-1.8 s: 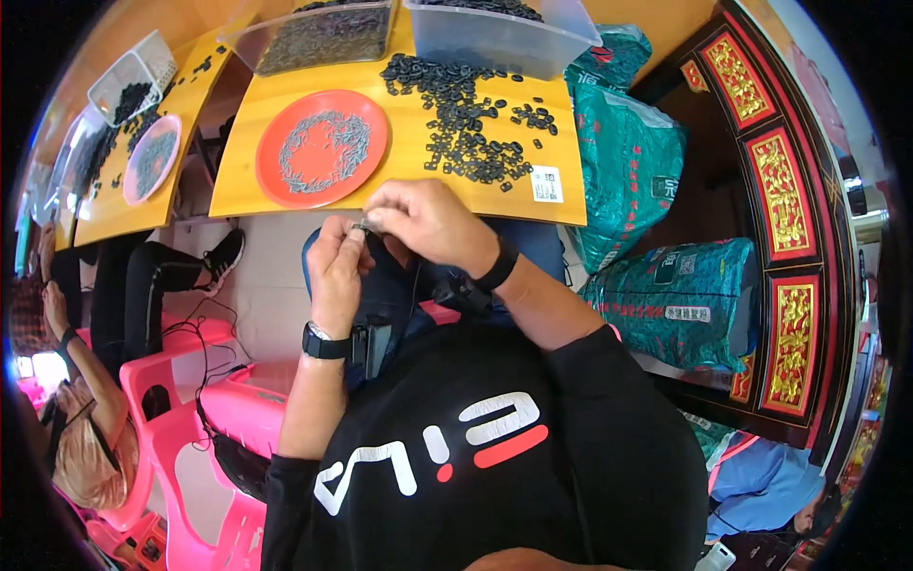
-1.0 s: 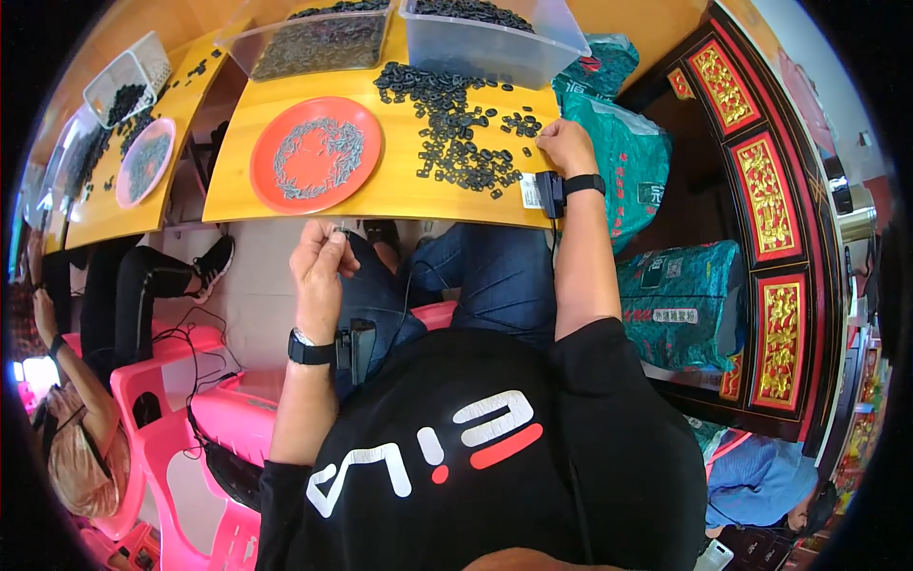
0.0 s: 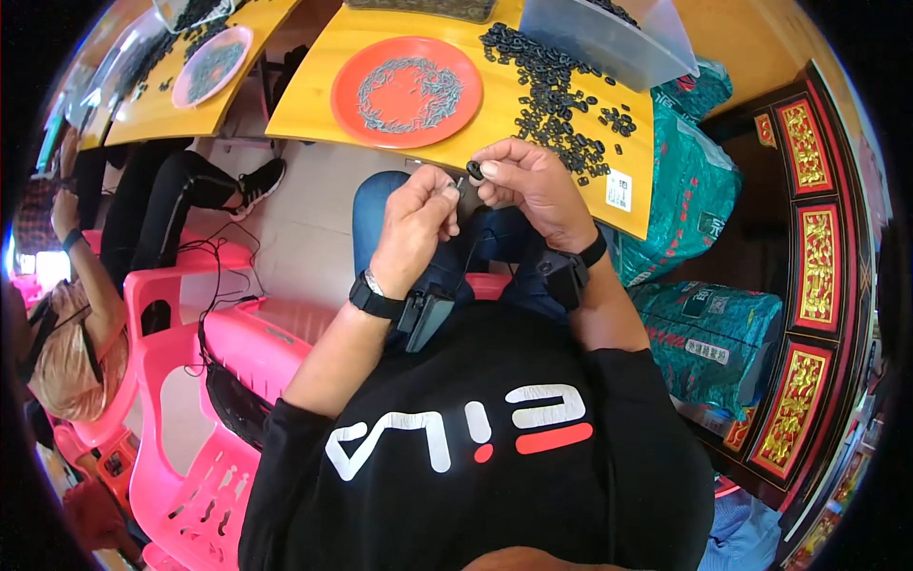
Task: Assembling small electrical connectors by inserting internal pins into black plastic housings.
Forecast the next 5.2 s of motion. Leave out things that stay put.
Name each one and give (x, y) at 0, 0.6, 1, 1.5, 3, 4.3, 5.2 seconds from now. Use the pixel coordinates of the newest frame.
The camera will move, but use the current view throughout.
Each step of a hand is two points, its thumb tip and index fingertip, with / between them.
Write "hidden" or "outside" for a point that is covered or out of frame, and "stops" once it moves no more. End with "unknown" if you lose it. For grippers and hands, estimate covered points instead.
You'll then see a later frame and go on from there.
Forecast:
black oval connector cover: (475, 170) (468, 178) (465, 178) (457, 184) (466, 182) stops
left hand: (451, 190)/(453, 200) (452, 193)/(453, 204) (450, 195)/(450, 208) (447, 193)/(447, 206) (453, 196)/(448, 175) stops
right hand: (489, 166)/(477, 162) (483, 170)/(467, 167) (477, 174)/(466, 169) (467, 187)/(457, 177) (472, 200)/(454, 171) (482, 200)/(458, 168) (480, 199)/(458, 172)

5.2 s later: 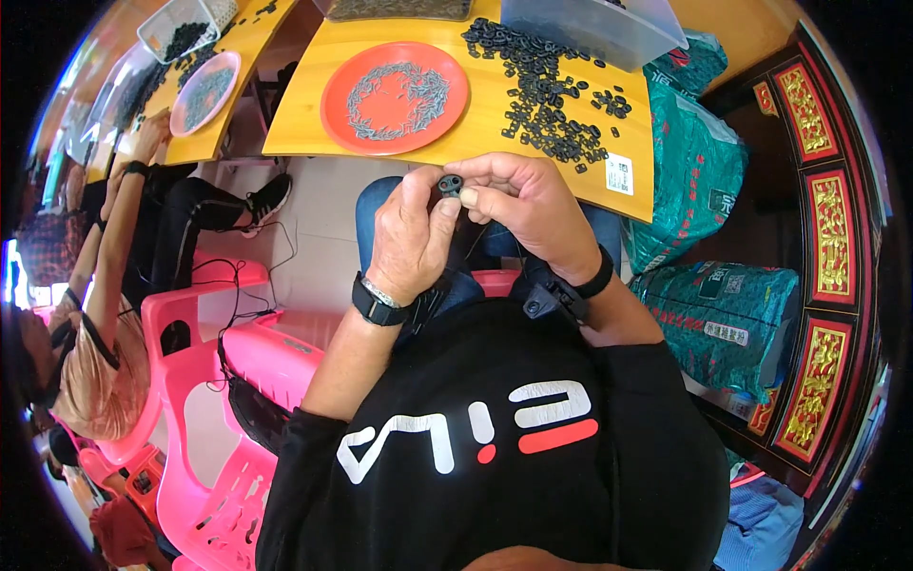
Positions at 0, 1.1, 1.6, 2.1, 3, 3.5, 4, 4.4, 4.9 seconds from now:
left hand: (451, 200)/(441, 175) (446, 200)/(440, 186) (444, 191)/(438, 181) (455, 198)/(453, 192) (452, 192)/(447, 190) (429, 178)/(436, 183) (439, 180)/(442, 187) (442, 186)/(443, 191) (442, 189)/(441, 190)
right hand: (471, 197)/(446, 172) (462, 194)/(449, 183) outside (521, 92)/(519, 86) (513, 83)/(513, 80) (448, 164)/(439, 162) (434, 169)/(434, 161) (417, 124)/(418, 122) (423, 94)/(420, 89)

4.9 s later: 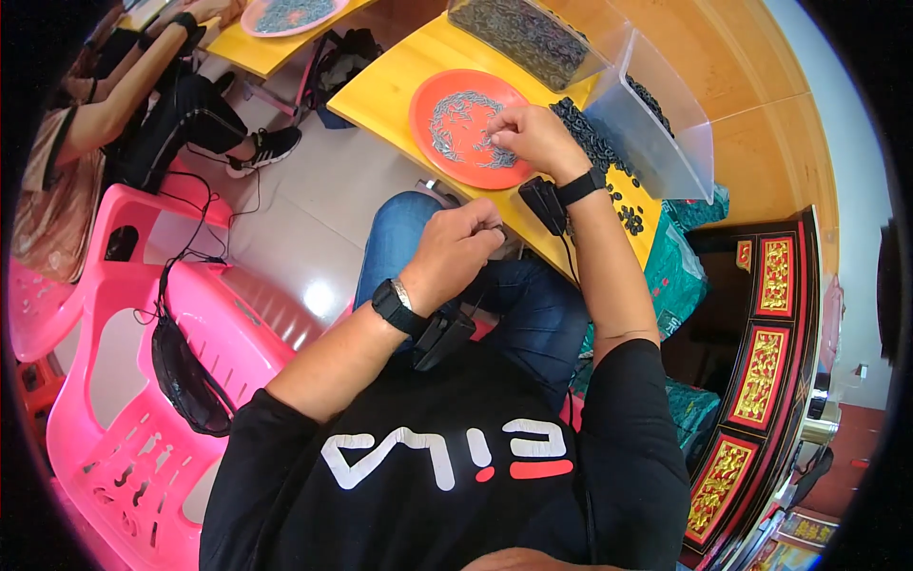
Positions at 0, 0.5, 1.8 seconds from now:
small silver metal pin: hidden (455, 141) (493, 210)
left hand: (495, 237)/(490, 236) (497, 234)/(490, 236) (482, 217)/(476, 222)
right hand: (498, 138)/(495, 132) (467, 146)/(463, 137) (507, 203)/(499, 204)

